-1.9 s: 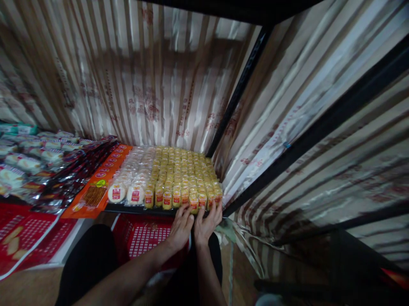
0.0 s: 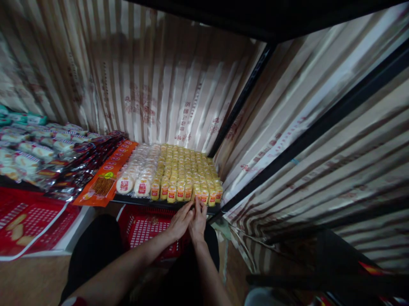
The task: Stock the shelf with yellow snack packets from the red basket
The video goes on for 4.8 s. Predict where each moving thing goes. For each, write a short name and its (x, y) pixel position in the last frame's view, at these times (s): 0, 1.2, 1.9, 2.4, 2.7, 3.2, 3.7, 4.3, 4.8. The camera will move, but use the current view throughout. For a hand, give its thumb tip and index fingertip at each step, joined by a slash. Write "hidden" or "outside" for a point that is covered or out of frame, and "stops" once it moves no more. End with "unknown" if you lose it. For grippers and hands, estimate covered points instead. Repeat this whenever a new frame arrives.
left hand: (191, 212)/(193, 203) (176, 213)/(181, 203) (171, 214)/(178, 202) (172, 213)/(180, 201) (170, 211)/(179, 197) (174, 208)/(179, 195) (174, 207)/(180, 196) (158, 209)/(160, 194) (157, 209)/(161, 196)
right hand: (194, 211)/(196, 197) (188, 212)/(188, 198) (184, 207)/(184, 192) (192, 209)/(192, 196) (193, 210)/(194, 196) (193, 210)/(195, 197) (195, 208)/(197, 197) (192, 211)/(193, 199) (192, 213)/(194, 200)

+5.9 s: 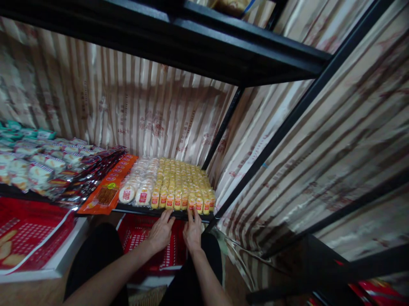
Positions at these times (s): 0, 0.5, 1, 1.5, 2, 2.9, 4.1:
left hand: (166, 229)/(175, 218) (174, 225)/(184, 216) (190, 222)/(195, 210) (187, 224)/(195, 212) (183, 229)/(192, 217) (189, 220)/(197, 211) (197, 218)/(201, 211)
right hand: (191, 223)/(189, 207) (190, 220)/(189, 205) (196, 221)/(196, 207) (198, 221)/(197, 209) (195, 224)/(195, 210) (202, 214)/(204, 207) (202, 217)/(203, 205)

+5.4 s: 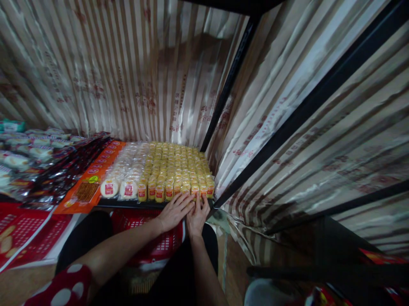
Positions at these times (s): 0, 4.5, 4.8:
left hand: (185, 213)/(194, 205) (194, 211)/(199, 209) (175, 216)/(183, 211)

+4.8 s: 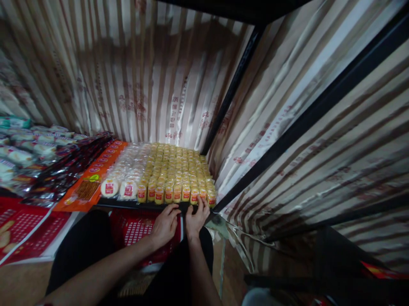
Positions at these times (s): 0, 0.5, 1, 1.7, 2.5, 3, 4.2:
left hand: (174, 218)/(183, 214) (161, 223)/(170, 216) (152, 217)/(161, 202) (142, 213)/(147, 195) (139, 214)/(144, 195) (138, 213)/(143, 194) (135, 221)/(144, 205)
right hand: (194, 208)/(198, 197) (194, 207)/(196, 195) (171, 208)/(168, 195) (162, 207)/(157, 193) (160, 209)/(155, 197) (157, 208)/(155, 194) (156, 216)/(153, 205)

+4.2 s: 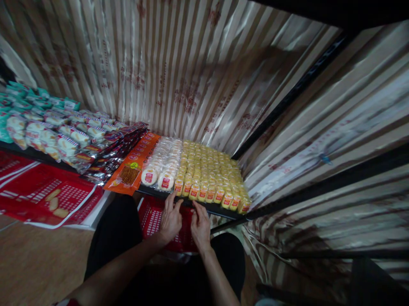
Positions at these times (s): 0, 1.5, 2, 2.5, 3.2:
left hand: (174, 213)/(183, 201) (136, 199)/(141, 185) (136, 179)/(139, 167) (142, 180)/(145, 168) (109, 222)/(118, 223)
right hand: (196, 213)/(192, 202) (158, 225)/(157, 215) (152, 199)/(150, 191) (158, 193)/(157, 184) (127, 229)/(128, 220)

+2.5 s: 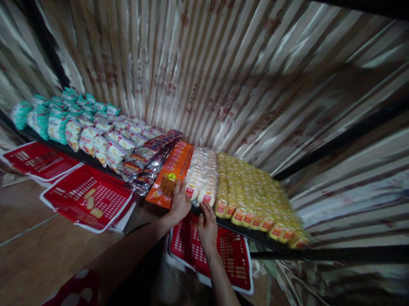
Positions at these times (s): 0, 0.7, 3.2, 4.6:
left hand: (185, 198)/(187, 184) (168, 250)/(177, 252) unknown
right hand: (203, 215)/(201, 204) (176, 254)/(174, 242) (58, 228)/(75, 218) (69, 156)/(82, 148)

